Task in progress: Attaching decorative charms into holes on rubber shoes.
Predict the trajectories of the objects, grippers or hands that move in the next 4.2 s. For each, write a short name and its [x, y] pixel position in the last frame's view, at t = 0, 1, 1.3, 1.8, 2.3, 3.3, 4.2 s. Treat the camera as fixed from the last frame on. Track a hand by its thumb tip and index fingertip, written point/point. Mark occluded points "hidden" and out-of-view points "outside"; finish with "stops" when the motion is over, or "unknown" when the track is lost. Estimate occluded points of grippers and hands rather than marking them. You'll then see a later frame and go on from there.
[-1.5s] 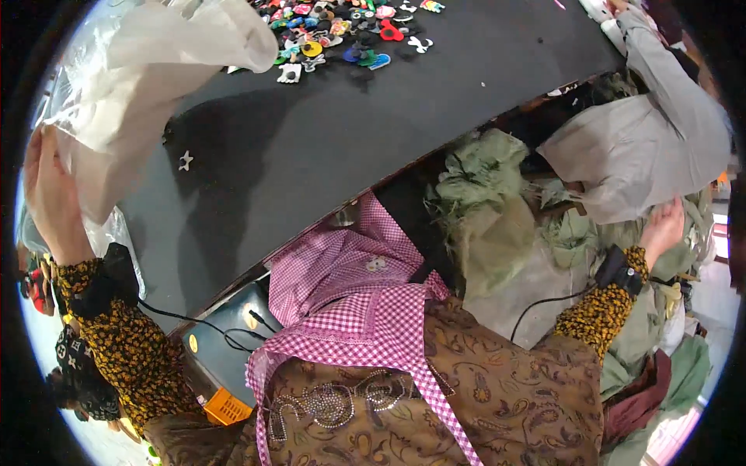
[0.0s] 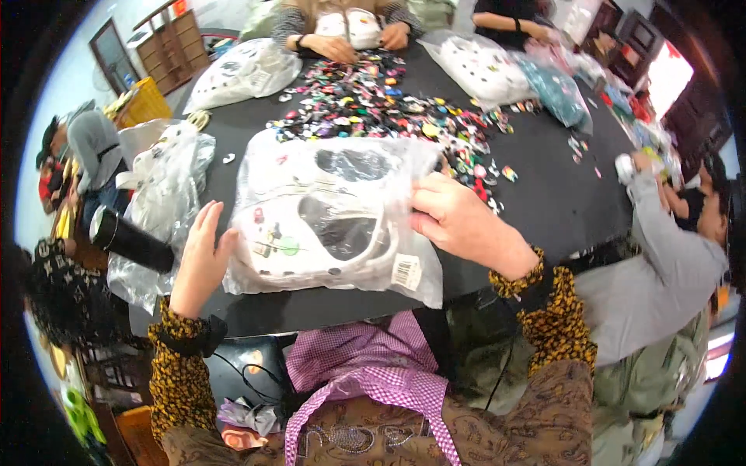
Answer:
translucent plastic shoe bag: [336, 219] [337, 207] [350, 205] [385, 212] [355, 218] [312, 218] [312, 218]
white clog with green round charm: [312, 239] [352, 248] [374, 243] [387, 281] [403, 267] [489, 207] [463, 180]
white clog with rainbow and donut charms: [326, 175] [356, 152] [389, 142] [390, 178] [387, 181] [514, 158] [512, 168]
watermelon slice charm: hidden [328, 152] [369, 144] [349, 213] [394, 197] hidden hidden
red soda can charm: hidden [309, 155] [343, 144] [325, 214] [365, 201] hidden hidden
left hand: [224, 231]/[219, 204] [241, 239]/[246, 228] [236, 211]/[241, 211] [274, 156]/[285, 141] [242, 157]/[238, 178] [228, 178]/[210, 147] [220, 206]/[226, 193]
right hand: [408, 224]/[403, 208] [434, 181]/[432, 169] [472, 188]/[475, 175] [481, 223]/[485, 208] [494, 204]/[493, 190] [550, 194]/[552, 189] [536, 171]/[526, 160]

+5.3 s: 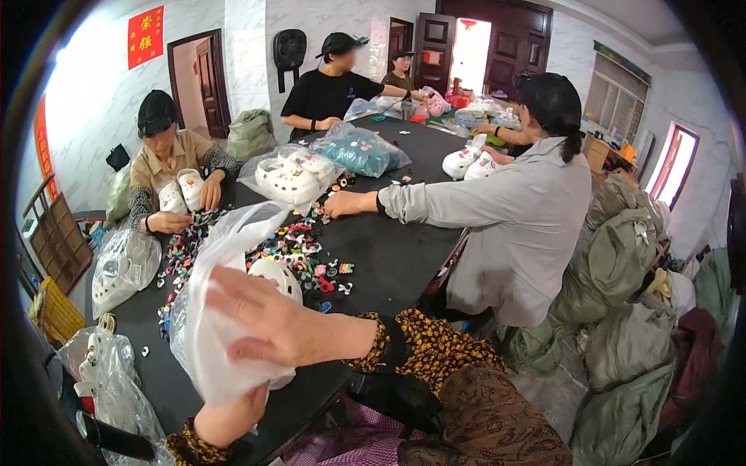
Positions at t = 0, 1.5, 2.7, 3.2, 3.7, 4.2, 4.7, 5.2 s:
translucent plastic shoe bag: [227, 309] [250, 348] [239, 340] [224, 358] [222, 352] [234, 352] [234, 355] [238, 360]
left hand: [272, 385]/[275, 363] [241, 375]/[227, 351] [249, 412]/[229, 383] [196, 373]/[208, 360] [238, 400]/[191, 368] [222, 395]/[209, 365] [201, 360]/[188, 346] [205, 363]/[192, 343]
right hand: [237, 356]/[207, 292] [319, 381]/[292, 382] [254, 300]/[253, 309] [271, 371]/[219, 341] [256, 355]/[226, 343] [245, 343]/[225, 329] [235, 336]/[233, 329] [237, 341]/[228, 330]

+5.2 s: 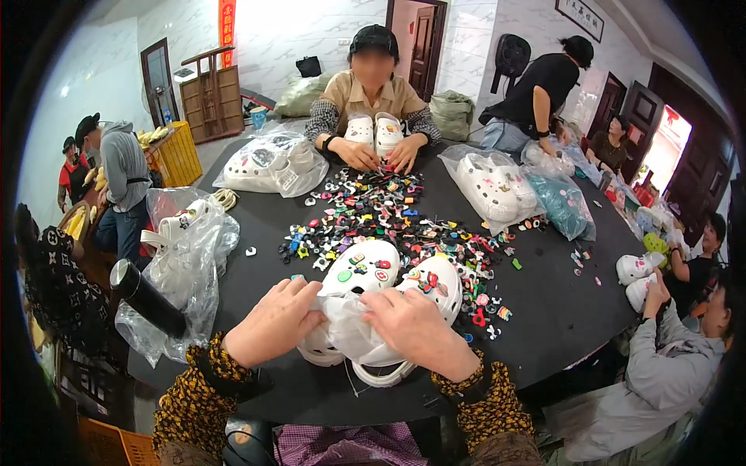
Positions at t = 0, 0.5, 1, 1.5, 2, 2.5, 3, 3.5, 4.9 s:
translucent plastic shoe bag: [347, 326] [348, 328] [359, 329] [328, 286] [303, 270] [332, 304] [333, 298] [350, 304] [405, 311]
left hand: [319, 317]/[319, 290] [321, 316]/[318, 309] [350, 357]/[359, 309] [316, 305]/[320, 283] [290, 281]/[288, 266] [335, 324]/[337, 310] [319, 317]/[326, 296] [327, 319]/[326, 291] [416, 347]/[414, 292]
right hand: [370, 320]/[369, 305] [368, 318]/[369, 306] [373, 308]/[371, 288] [416, 269]/[403, 263] [420, 263]/[410, 258] [410, 268]/[400, 263] [408, 268]/[399, 265] [414, 266]/[403, 263] [425, 303]/[404, 260]

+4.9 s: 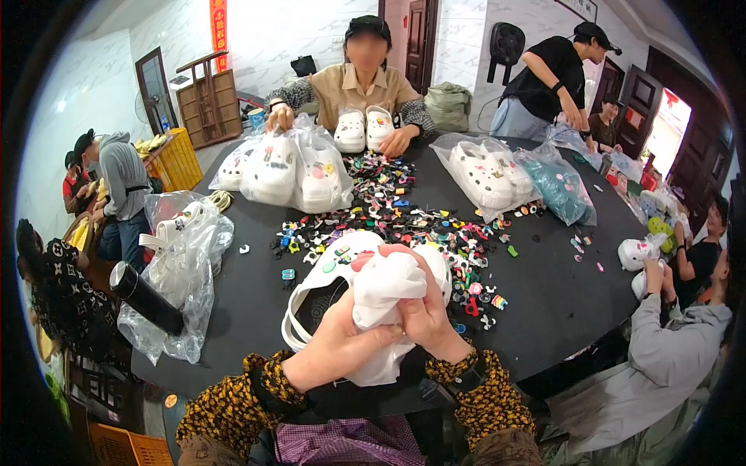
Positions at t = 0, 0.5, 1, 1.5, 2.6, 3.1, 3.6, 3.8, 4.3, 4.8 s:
translucent plastic shoe bag: [382, 301] [295, 268] [279, 253] [321, 285] [355, 333] [357, 351] [249, 363] [241, 360] [268, 352] [266, 361]
white clog with rainbow and donut charms: [431, 274] [431, 274] [431, 274] [431, 274] [387, 321] [385, 324] [326, 391] [323, 389] [350, 375] [351, 376]
left hand: [396, 337]/[394, 281] [296, 285]/[293, 245] [272, 273]/[259, 232] [294, 301]/[306, 257] [357, 330]/[361, 308] [351, 325]/[361, 301] [314, 368]/[319, 335] [312, 383]/[326, 347] [337, 370]/[333, 360] [338, 374]/[348, 358]
right hand: [400, 291]/[380, 248] [397, 272]/[392, 231] [394, 251]/[393, 236] [395, 253]/[388, 240] [386, 283]/[390, 266] [405, 293]/[401, 275] [349, 338]/[350, 329] [349, 341]/[348, 330] [373, 366]/[368, 320] [374, 366]/[370, 319]

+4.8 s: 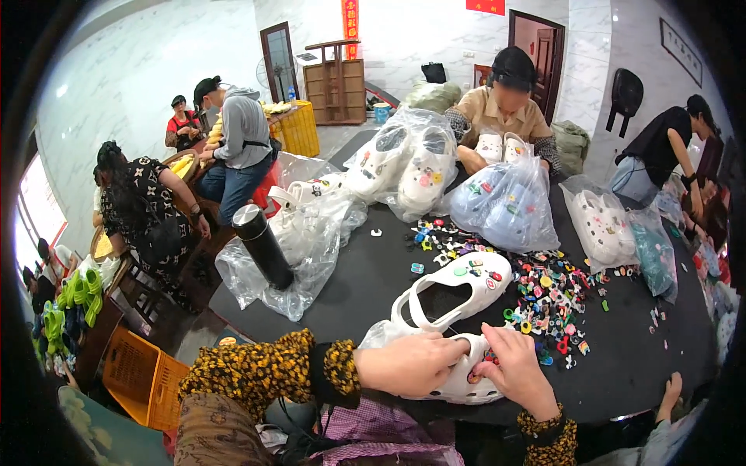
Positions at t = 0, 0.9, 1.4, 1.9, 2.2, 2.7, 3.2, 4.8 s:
translucent plastic shoe bag: [385, 340] [395, 332] [420, 350] [420, 350] [420, 350] [420, 350] [420, 350] [353, 298]
white clog with green round charm: [455, 291] [455, 291] [455, 291] [455, 291] [455, 291] [455, 291] [455, 291] [418, 276]
white clog with rainbow and donut charms: [464, 373] [455, 370] [455, 368] [448, 372] [449, 371] [448, 372] [446, 370] [426, 340]
left hand: [444, 369]/[458, 357] [450, 359]/[449, 353] [416, 428]/[449, 416] [399, 413]/[431, 399] [377, 403]/[399, 385] [339, 390]/[351, 370] [387, 407]/[407, 394] [401, 353]/[412, 326]
right hand: [473, 371]/[487, 329] [469, 370]/[481, 331] [466, 370]/[482, 328] [465, 370]/[480, 328] [467, 372]/[482, 329] [469, 371]/[483, 330] [467, 371]/[483, 326] [443, 294]/[449, 270]

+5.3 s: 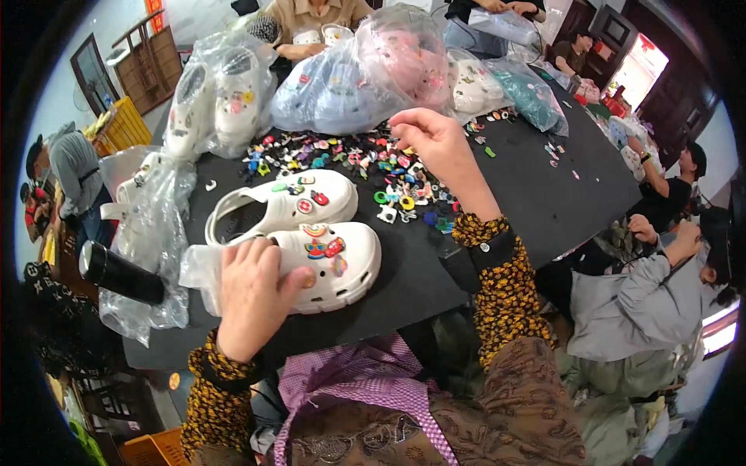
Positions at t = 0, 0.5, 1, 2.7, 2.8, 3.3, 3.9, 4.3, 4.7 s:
translucent plastic shoe bag: [207, 270] [210, 273] [209, 271] [206, 273] [206, 273] [206, 275] [208, 277] [206, 275] [225, 275]
left hand: [305, 274]/[277, 268] [294, 266]/[276, 265] [293, 266]/[275, 264] [292, 262]/[280, 265] [291, 260]/[279, 264] [296, 260]/[282, 266] [296, 263]/[284, 267] [294, 262]/[281, 268] [224, 355]/[210, 341]
right hand: [398, 131]/[391, 125] [392, 192]/[386, 181] [402, 184]/[397, 182] [321, 208]/[322, 202] [326, 201]/[327, 196] [324, 241]/[319, 231] [312, 246]/[324, 236] [310, 250]/[328, 246] [353, 214]/[378, 223]

